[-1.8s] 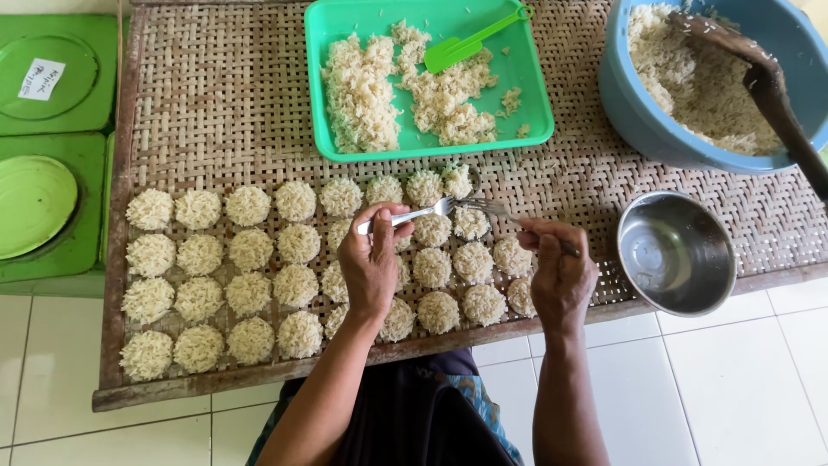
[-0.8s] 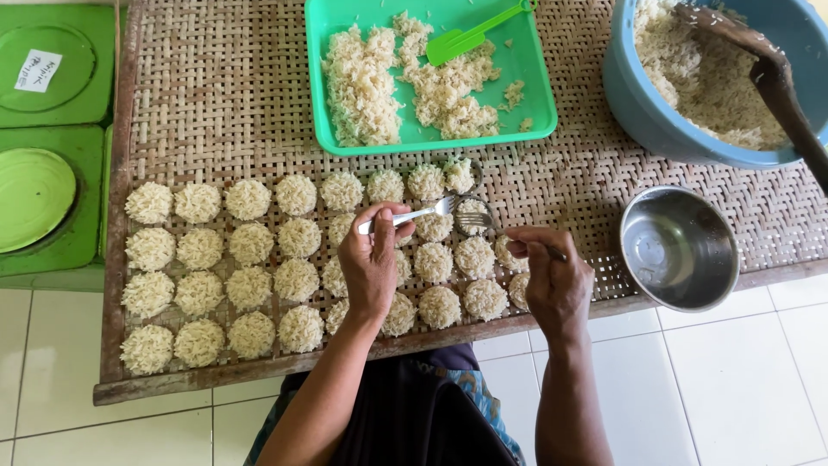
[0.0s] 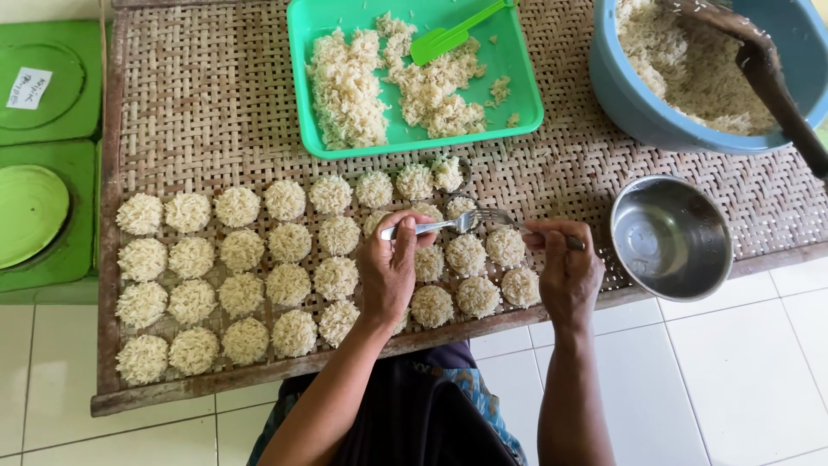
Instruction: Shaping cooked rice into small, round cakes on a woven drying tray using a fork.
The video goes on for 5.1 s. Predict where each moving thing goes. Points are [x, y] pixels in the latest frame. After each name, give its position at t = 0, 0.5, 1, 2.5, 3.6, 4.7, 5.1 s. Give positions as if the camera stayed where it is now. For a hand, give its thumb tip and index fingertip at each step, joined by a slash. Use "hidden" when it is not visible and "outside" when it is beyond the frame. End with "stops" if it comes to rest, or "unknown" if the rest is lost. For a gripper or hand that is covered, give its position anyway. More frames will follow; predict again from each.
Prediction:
shiny silver fork: [432, 227] [420, 224] [415, 227] [414, 220] [415, 222] [409, 215] [399, 218]
dull metal fork: [528, 228] [532, 233] [527, 235] [530, 229] [519, 222] [514, 215] [499, 218]
left hand: [411, 221]/[424, 220] [399, 218]/[411, 215] [391, 220]/[404, 218] [391, 216]/[404, 212] [393, 217]/[406, 213] [387, 214]/[398, 208] [375, 214]/[386, 209]
right hand: [556, 225]/[539, 228] [559, 232]/[543, 236] [556, 234]/[542, 237] [559, 231]/[543, 231] [543, 223]/[529, 224] [541, 222]/[528, 222] [522, 218]/[507, 218]

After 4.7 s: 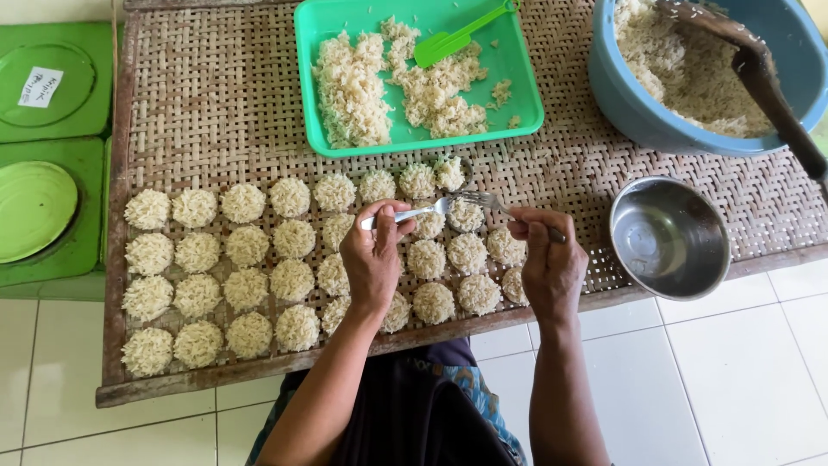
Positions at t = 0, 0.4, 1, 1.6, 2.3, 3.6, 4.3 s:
shiny silver fork: [411, 212] [402, 215] [398, 215] [399, 219] [406, 220] [413, 175] [433, 174]
dull metal fork: [514, 214] [499, 216] [501, 215] [497, 221] [519, 228] [509, 172] [500, 177]
left hand: [390, 211]/[401, 205] [379, 211]/[389, 206] [377, 212]/[387, 207] [377, 212]/[389, 209] [383, 215]/[395, 212] [388, 170]/[397, 169] [417, 169]/[425, 167]
right hand: [540, 219]/[527, 220] [522, 216]/[507, 216] [523, 216]/[510, 217] [520, 220]/[508, 223] [545, 228]/[527, 229] [531, 168]/[516, 171] [517, 176]/[505, 178]

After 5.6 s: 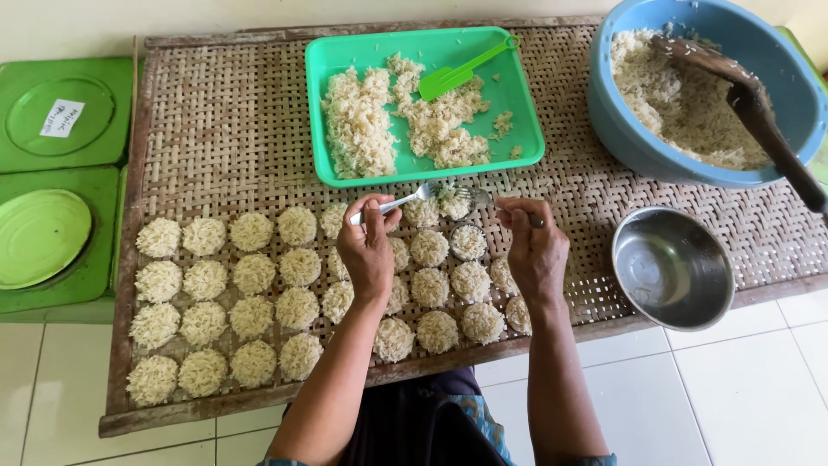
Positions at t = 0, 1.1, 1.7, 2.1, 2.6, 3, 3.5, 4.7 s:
shiny silver fork: [396, 203] [410, 206] [418, 204] [395, 204] [403, 209] [413, 208] [420, 205] [390, 205]
dull metal fork: [502, 206] [492, 210] [505, 211] [503, 209] [496, 209] [493, 204] [506, 207] [493, 221]
left hand: [371, 202]/[384, 198] [391, 202]/[403, 201] [401, 201]/[410, 197] [374, 205]/[385, 198] [381, 208]/[390, 205] [395, 202]/[405, 202] [399, 201]/[411, 201] [367, 204]/[379, 198]
right hand: [522, 207]/[511, 206] [508, 218]/[497, 219] [527, 216]/[512, 217] [523, 214]/[509, 215] [522, 214]/[508, 215] [514, 211]/[499, 211] [525, 211]/[511, 211] [517, 218]/[503, 223]

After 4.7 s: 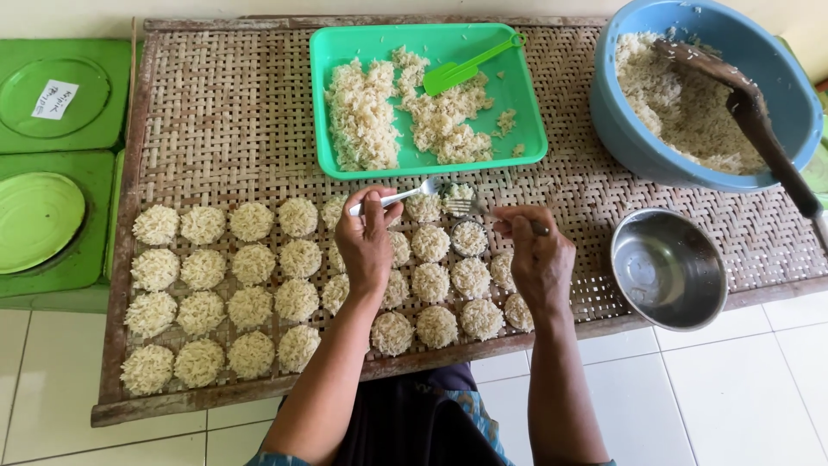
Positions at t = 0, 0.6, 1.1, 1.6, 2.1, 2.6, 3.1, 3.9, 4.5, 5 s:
shiny silver fork: [397, 197] [408, 206] [427, 203] [429, 211] [420, 204] [416, 200] [406, 196] [380, 203] [384, 206] [419, 210]
dull metal fork: [499, 216] [511, 206] [519, 207] [507, 216] [503, 204] [508, 204] [515, 203] [475, 192] [483, 204] [514, 207]
left hand: [375, 194]/[387, 189] [387, 202]/[397, 198] [411, 199]/[420, 197] [410, 206]/[420, 205] [403, 197]/[413, 196] [394, 193]/[404, 193] [383, 190]/[396, 186] [358, 201]/[369, 195] [362, 204]/[374, 198] [401, 204]/[408, 202]
right hand: [523, 214]/[509, 218] [541, 204]/[522, 206] [542, 204]/[525, 203] [532, 214]/[515, 215] [526, 205]/[511, 203] [528, 206]/[515, 206] [533, 196]/[522, 197] [497, 177]/[485, 184] [503, 197]/[492, 201] [540, 203]/[526, 207]

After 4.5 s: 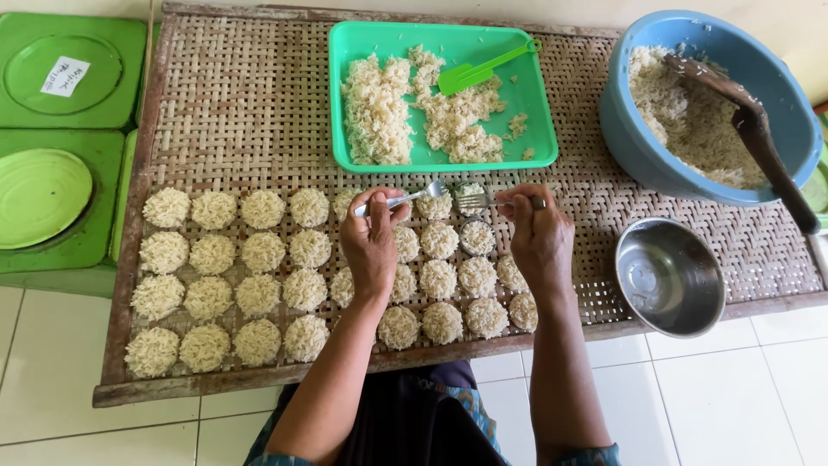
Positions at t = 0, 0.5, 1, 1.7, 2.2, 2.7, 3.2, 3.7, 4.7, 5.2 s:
shiny silver fork: [402, 198] [435, 204] [435, 203] [428, 203] [432, 208] [434, 205] [437, 191] [411, 195] [409, 200] [404, 202]
dull metal fork: [501, 201] [530, 206] [526, 210] [524, 203] [514, 210] [520, 202] [518, 196] [511, 192] [506, 192] [498, 193]
left hand: [382, 195]/[393, 189] [418, 197]/[425, 195] [415, 195]/[425, 194] [410, 197]/[418, 196] [414, 201]/[424, 202] [416, 199]/[425, 198] [422, 184]/[431, 184] [390, 189]/[401, 184] [388, 197]/[398, 192] [385, 200]/[394, 195]
right hand: [522, 194]/[510, 198] [556, 202]/[542, 206] [550, 205]/[534, 210] [546, 203]/[531, 204] [537, 208]/[523, 210] [542, 199]/[526, 199] [538, 198]/[524, 196] [529, 191]/[516, 193] [531, 183]/[518, 186] [513, 181]/[505, 187]

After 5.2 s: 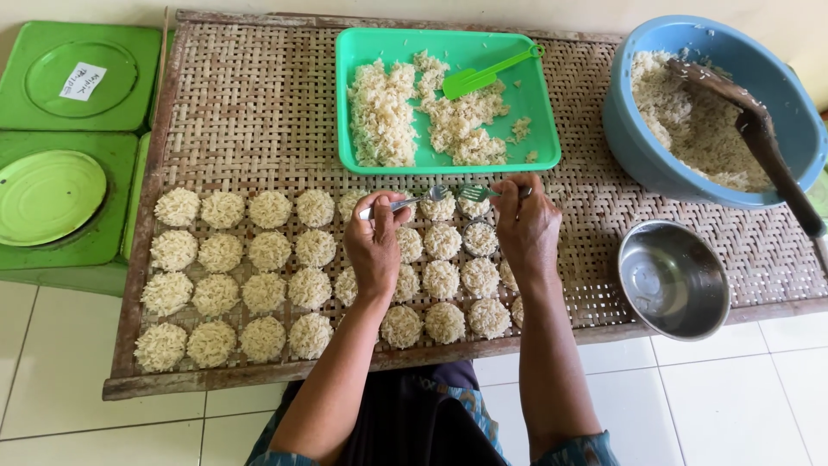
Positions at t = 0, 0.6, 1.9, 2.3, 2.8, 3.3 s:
shiny silver fork: [405, 202] [412, 202] [431, 202] [432, 208] [425, 206] [446, 206]
dull metal fork: [497, 193] [512, 196] [526, 209] stops
left hand: [386, 199]/[396, 195] [394, 198]/[402, 193] [412, 194]/[421, 193] [411, 197]/[421, 200] [407, 198]/[416, 196] [428, 195]/[437, 196]
right hand: [511, 181]/[504, 187] [536, 186]/[525, 191] [554, 204]/[539, 210] stops

